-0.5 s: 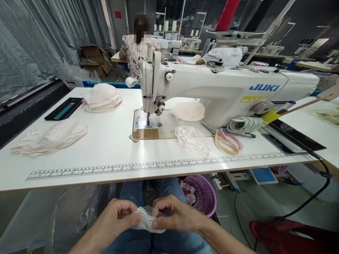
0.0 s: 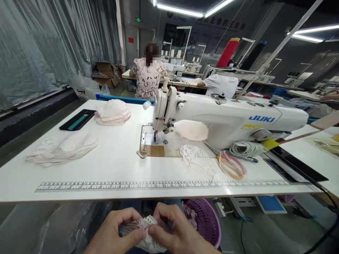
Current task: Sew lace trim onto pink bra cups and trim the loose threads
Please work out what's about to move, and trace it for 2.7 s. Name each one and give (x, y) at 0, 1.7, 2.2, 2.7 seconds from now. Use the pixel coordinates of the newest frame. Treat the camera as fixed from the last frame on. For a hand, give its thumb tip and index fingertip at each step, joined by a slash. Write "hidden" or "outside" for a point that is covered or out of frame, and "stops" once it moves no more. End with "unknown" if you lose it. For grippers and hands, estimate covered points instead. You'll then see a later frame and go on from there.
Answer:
white lace piece: (145, 234) (153, 137) (152, 137) hidden
white lace piece: (197, 160) (197, 160) (197, 160) (188, 162)
right hand: (152, 230)/(162, 232) (163, 147)/(157, 146) (163, 148)/(159, 149) (183, 153)/(183, 155)

